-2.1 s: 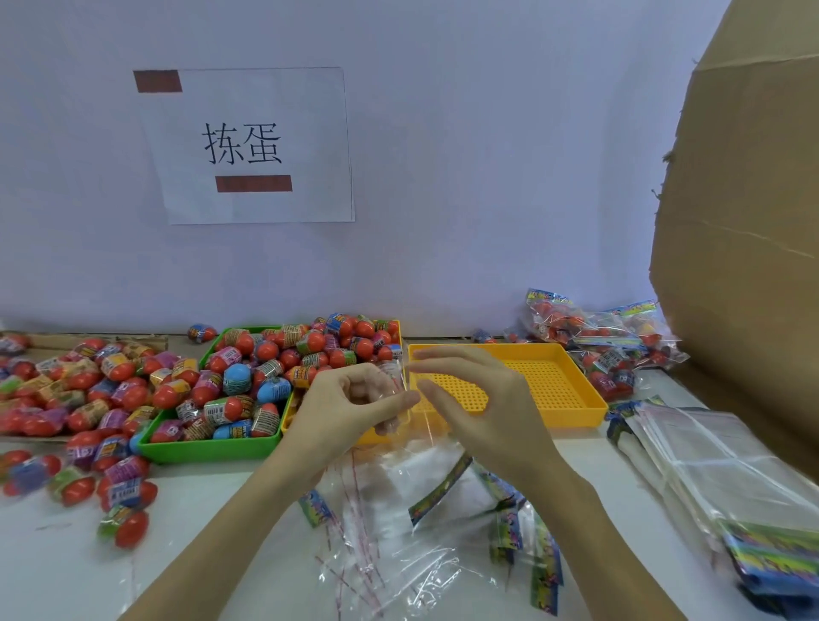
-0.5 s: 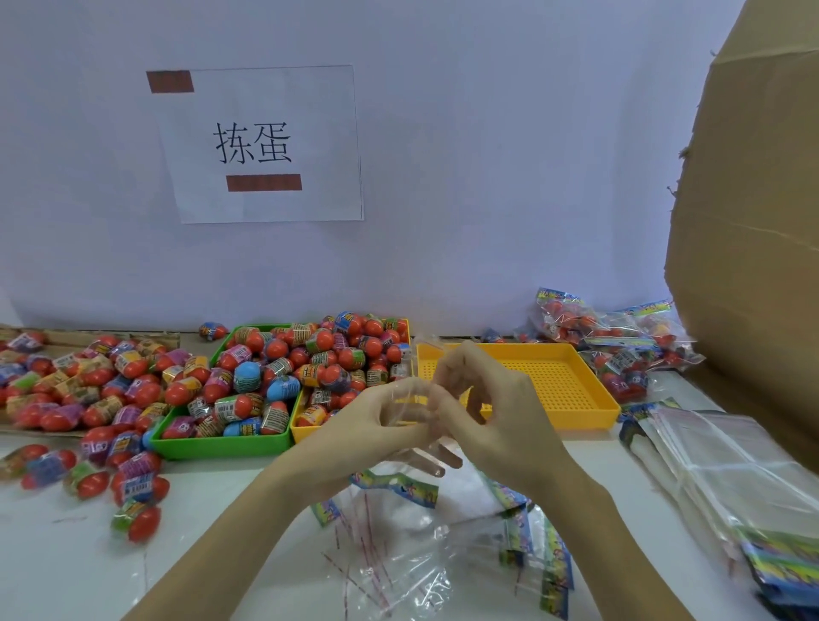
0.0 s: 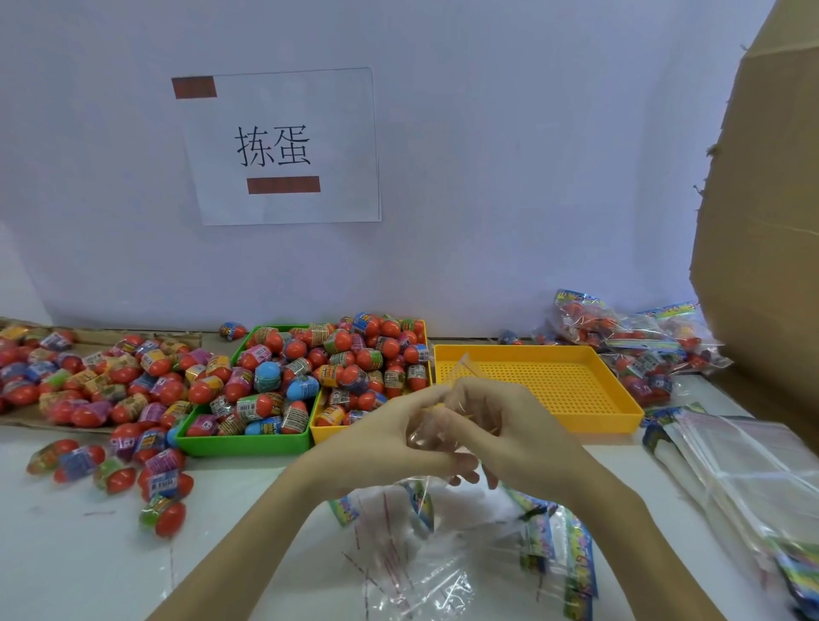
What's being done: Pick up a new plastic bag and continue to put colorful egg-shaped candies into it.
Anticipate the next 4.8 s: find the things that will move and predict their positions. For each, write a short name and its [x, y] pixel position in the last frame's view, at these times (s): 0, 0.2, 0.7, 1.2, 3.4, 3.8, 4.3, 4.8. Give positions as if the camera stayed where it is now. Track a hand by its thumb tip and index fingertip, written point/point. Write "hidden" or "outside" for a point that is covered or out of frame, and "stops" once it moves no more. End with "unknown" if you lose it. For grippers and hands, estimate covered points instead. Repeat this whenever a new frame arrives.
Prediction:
clear plastic bag with colorful header: [429, 455] [425, 445] [337, 353] [354, 353] [432, 439] [435, 432] [440, 424] [444, 415]
red egg candy with blue wrapper: hidden hidden hidden hidden [456, 364] [456, 386] [456, 413] [457, 442]
right hand: [437, 410]/[444, 431] [428, 416]/[422, 435] [495, 355]/[477, 366] [457, 384]/[444, 387] [457, 377]/[466, 347] unknown

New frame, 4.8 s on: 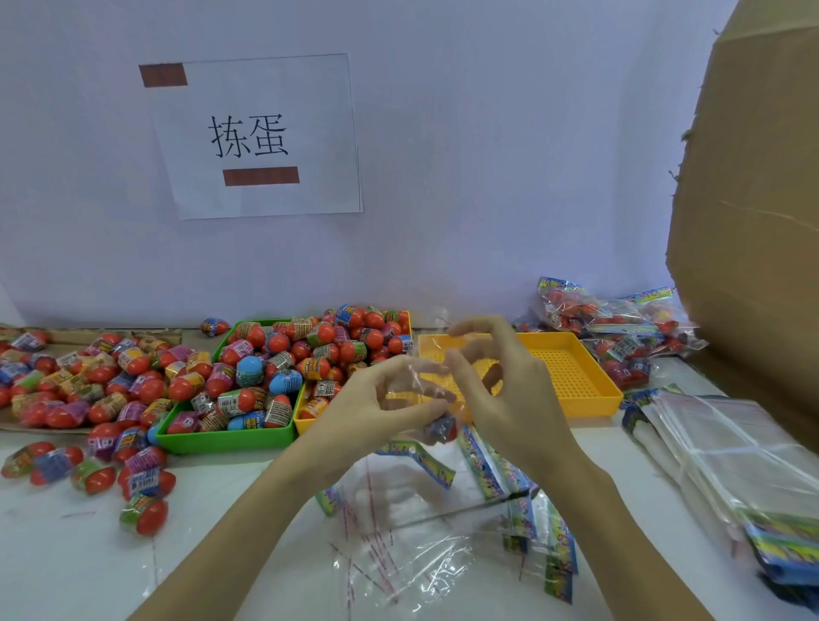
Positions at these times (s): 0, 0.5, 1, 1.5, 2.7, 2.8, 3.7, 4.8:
clear plastic bag with colorful header: [426, 403] [406, 366] [419, 383] [417, 390] [437, 378] [435, 384] [425, 418] [451, 437]
red egg candy with blue wrapper: [439, 429] [425, 374] [438, 374] [444, 382] [460, 390] [463, 393] [440, 443] [471, 464]
red egg candy with blue wrapper: hidden hidden hidden hidden [365, 376] [356, 351] [395, 343] [387, 342]
left hand: [447, 401]/[448, 366] [411, 349]/[414, 351] [424, 380]/[420, 382] [424, 393]/[420, 377] [378, 372]/[369, 354] [372, 348]/[363, 331] [401, 346]/[406, 325] [404, 345]/[395, 319]
right hand: [450, 354]/[453, 337] [419, 383]/[425, 381] [438, 365]/[428, 366] [424, 384]/[416, 373] [426, 380]/[431, 380] [427, 382]/[430, 387] [426, 360]/[423, 355] [467, 348]/[472, 354]

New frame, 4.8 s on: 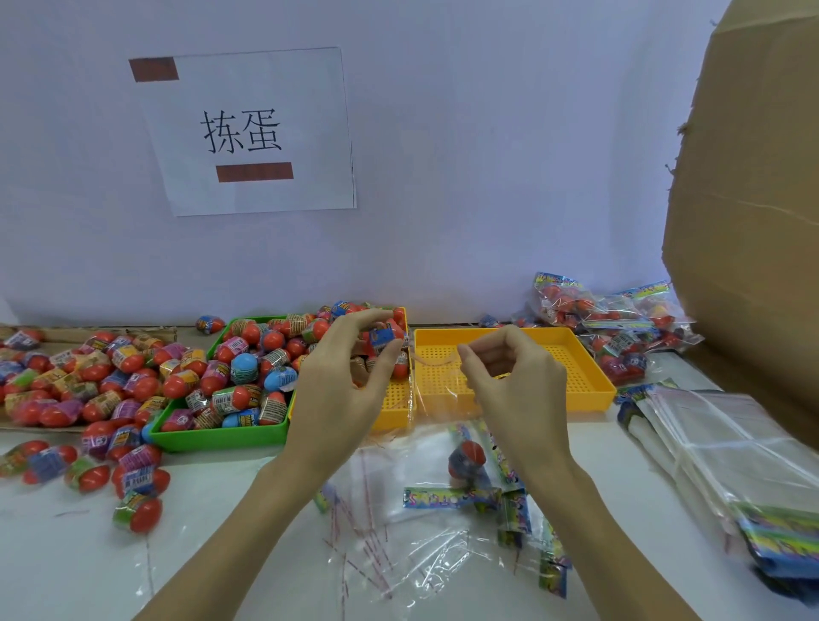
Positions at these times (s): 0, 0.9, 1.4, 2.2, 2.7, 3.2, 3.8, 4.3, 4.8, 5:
clear plastic bag with colorful header: [445, 433] [438, 436] [437, 427] [435, 415] [421, 427] [416, 424] [422, 418] [430, 428] stops
red egg candy with blue wrapper: [466, 460] [450, 456] [448, 449] [448, 446] [429, 445] [428, 442] [442, 435] [443, 444] [457, 442] [451, 437]
red egg candy with blue wrapper: [381, 338] [414, 361] [420, 385] [422, 430] [401, 440] [402, 438] [416, 435] [418, 444] [432, 440] [427, 440]
red egg candy with orange-pink wrapper: hidden hidden hidden hidden hidden hidden [335, 339] [404, 344] [406, 360] [412, 366]
left hand: [398, 341]/[389, 315] [429, 371]/[427, 342] [438, 393]/[442, 366] [440, 380]/[420, 331] [431, 388]/[414, 352] [336, 344]/[344, 331] [351, 341]/[336, 322] [412, 356]/[409, 325] [415, 366]/[410, 344] [424, 372]/[417, 349]
right hand: [462, 344]/[467, 349] [451, 343]/[458, 347] [456, 341]/[462, 346] [463, 341]/[465, 346] [464, 337]/[446, 345] [429, 379]/[433, 354] [445, 366]/[441, 345] [434, 370]/[426, 367] stops

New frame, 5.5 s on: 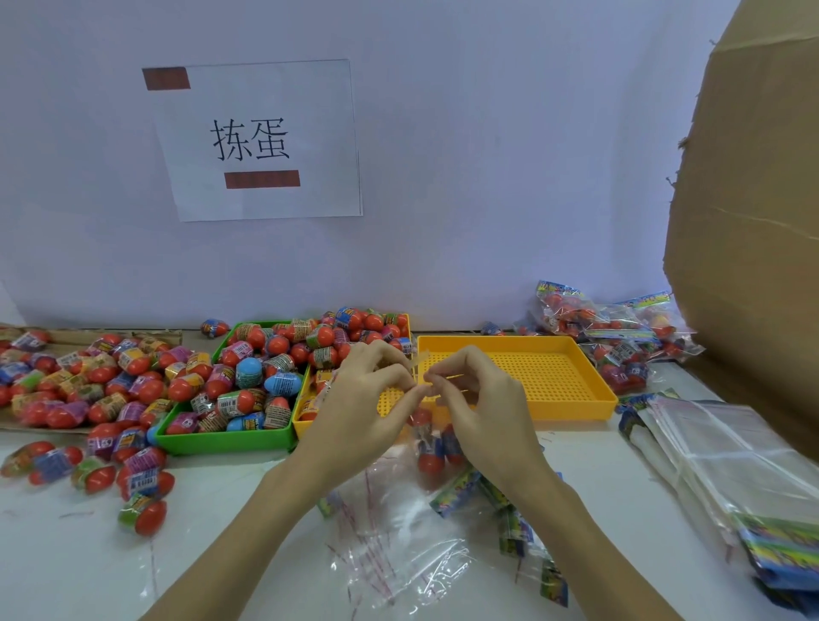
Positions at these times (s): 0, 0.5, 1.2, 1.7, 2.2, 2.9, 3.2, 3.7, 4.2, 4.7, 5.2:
clear plastic bag with colorful header: [436, 439] [437, 432] [436, 434] [438, 443] [431, 433] [431, 446] [422, 438] [427, 438] [384, 437] [398, 456] [377, 413]
red egg candy with blue wrapper: [454, 448] [455, 448] [454, 452] [452, 457] [446, 445] [447, 455] [435, 452] [439, 452] [423, 460] [406, 469] [414, 454]
red egg candy with blue wrapper: [430, 455] [430, 454] [429, 460] [428, 467] [421, 452] [423, 462] [409, 452] [415, 457] [380, 447] [385, 466] [371, 427]
red egg candy with orange-pink wrapper: [421, 424] [422, 419] [422, 423] [419, 429] [412, 418] [417, 431] [414, 424] [420, 424] [395, 421] [404, 436] [383, 400]
red egg candy with yellow-brown wrapper: hidden hidden hidden [388, 352] [413, 363] [408, 384] [417, 380] [434, 399] [417, 415] [428, 426] [403, 394]
left hand: [427, 387]/[415, 398] [365, 378]/[366, 365] [367, 385]/[377, 386] [391, 350]/[391, 336] [411, 360]/[408, 361] [421, 396]/[419, 371] [426, 389]/[419, 350] [424, 390]/[421, 370] [409, 388]/[413, 387] [417, 402]/[427, 396] [386, 363]/[402, 365]
right hand: [434, 375]/[434, 375] [439, 375]/[439, 375] [438, 378]/[435, 376] [430, 383]/[426, 383] [425, 377]/[426, 372] [423, 381]/[419, 375] [430, 376]/[427, 369] [430, 376]/[428, 372] [419, 395]/[423, 407] [436, 409]/[440, 417] [431, 395]/[425, 393]

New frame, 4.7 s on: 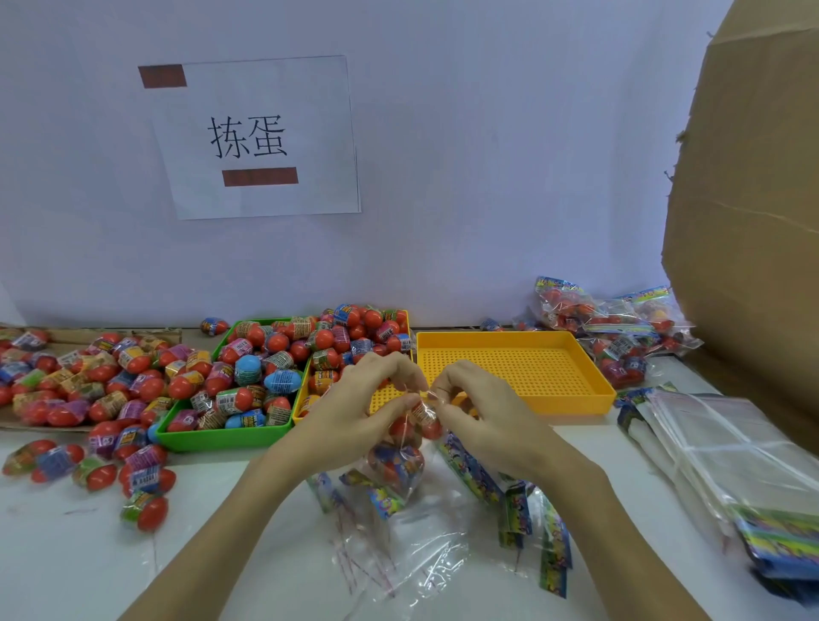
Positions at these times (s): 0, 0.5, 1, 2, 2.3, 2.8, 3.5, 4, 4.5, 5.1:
clear plastic bag with colorful header: [398, 451] [377, 409] [416, 421] [440, 410] [424, 413] [432, 417] [440, 442] [432, 446] [436, 452] [389, 395]
red egg candy with blue wrapper: [406, 464] [414, 449] [422, 434] [452, 430] [436, 438] [445, 441] [453, 458] [446, 462] [452, 470] [405, 412]
red egg candy with blue wrapper: [385, 461] [370, 423] [409, 432] [425, 427] [407, 436] [416, 441] [425, 459] [417, 463] [422, 470] [375, 409]
red egg candy with orange-pink wrapper: [403, 431] [382, 396] [408, 405] [422, 407] [413, 413] [424, 421] [435, 428] [424, 430] [427, 436] [380, 383]
red egg candy with yellow-brown wrapper: [427, 421] [402, 389] [422, 388] [445, 399] [434, 406] [449, 406] [453, 422] [447, 421] [454, 427] [406, 373]
left hand: [416, 397]/[426, 391] [385, 359]/[401, 361] [393, 373]/[405, 382] [405, 362]/[410, 352] [396, 357]/[399, 352] [416, 378]/[419, 364] [420, 386]/[432, 375] [424, 393]/[431, 380] [429, 395]/[434, 383] [369, 344]/[379, 340]
right hand: [435, 404]/[439, 412] [430, 390]/[424, 388] [444, 363]/[444, 368] [464, 345]/[460, 339] [440, 356]/[438, 365] [462, 354]/[455, 358] [433, 370]/[431, 356] [435, 373]/[427, 368] [457, 364]/[458, 365] [474, 362]/[469, 358]

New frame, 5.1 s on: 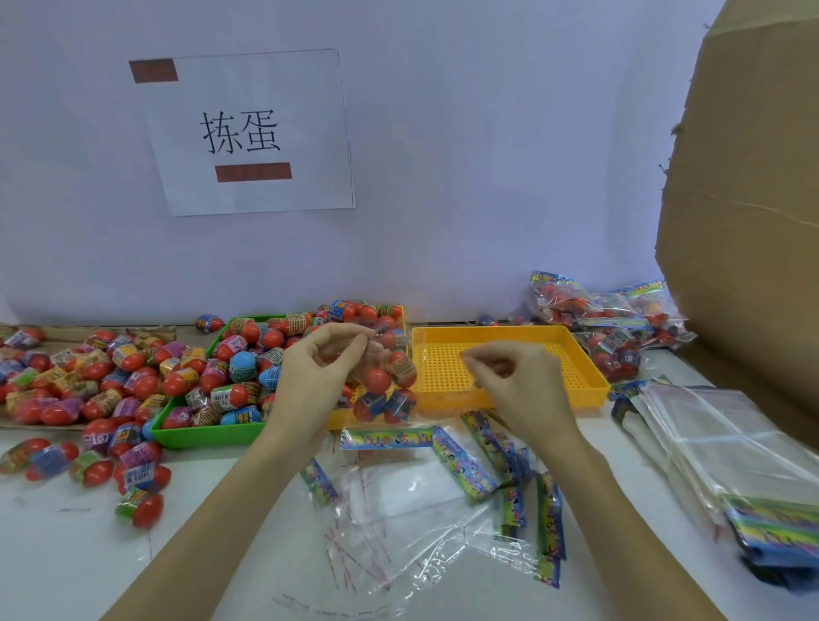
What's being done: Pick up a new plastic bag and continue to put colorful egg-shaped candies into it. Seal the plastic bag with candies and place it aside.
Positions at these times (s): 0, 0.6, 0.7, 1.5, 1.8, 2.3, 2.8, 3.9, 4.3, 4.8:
clear plastic bag with colorful header: [384, 391] [394, 400] [394, 400] [410, 413] [411, 417] [412, 425] [415, 425] [396, 398] [433, 355] [415, 341]
red egg candy with blue wrapper: [399, 407] [407, 419] [407, 418] [422, 430] [424, 429] [424, 437] [428, 434] [409, 411] [418, 375] [429, 330]
red egg candy with blue wrapper: [370, 405] [377, 414] [377, 413] [392, 427] [395, 429] [395, 435] [398, 434] [378, 404] [389, 377] [402, 343]
red egg candy with orange-pink wrapper: [375, 379] [389, 388] [388, 388] [401, 400] [402, 404] [404, 408] [406, 406] [388, 380] [402, 372] [419, 363]
red egg candy with yellow-brown wrapper: [401, 369] [413, 380] [413, 381] [427, 392] [428, 394] [429, 399] [432, 397] [418, 376] [429, 367] [443, 356]
left hand: [363, 340]/[373, 336] [378, 347]/[386, 339] [378, 347]/[386, 339] [377, 365]/[388, 351] [371, 372]/[381, 356] [367, 384]/[383, 371] [387, 382]/[389, 373] [372, 352]/[377, 360] [405, 364]/[411, 353] [380, 327]/[360, 317]
right hand: [469, 356]/[463, 353] [458, 347]/[436, 351] [453, 355]/[437, 350] [449, 365]/[441, 357] [448, 366]/[438, 358] [452, 376]/[439, 375] [440, 374]/[438, 373] [450, 361]/[442, 343] [473, 316]/[427, 379] [452, 343]/[429, 352]

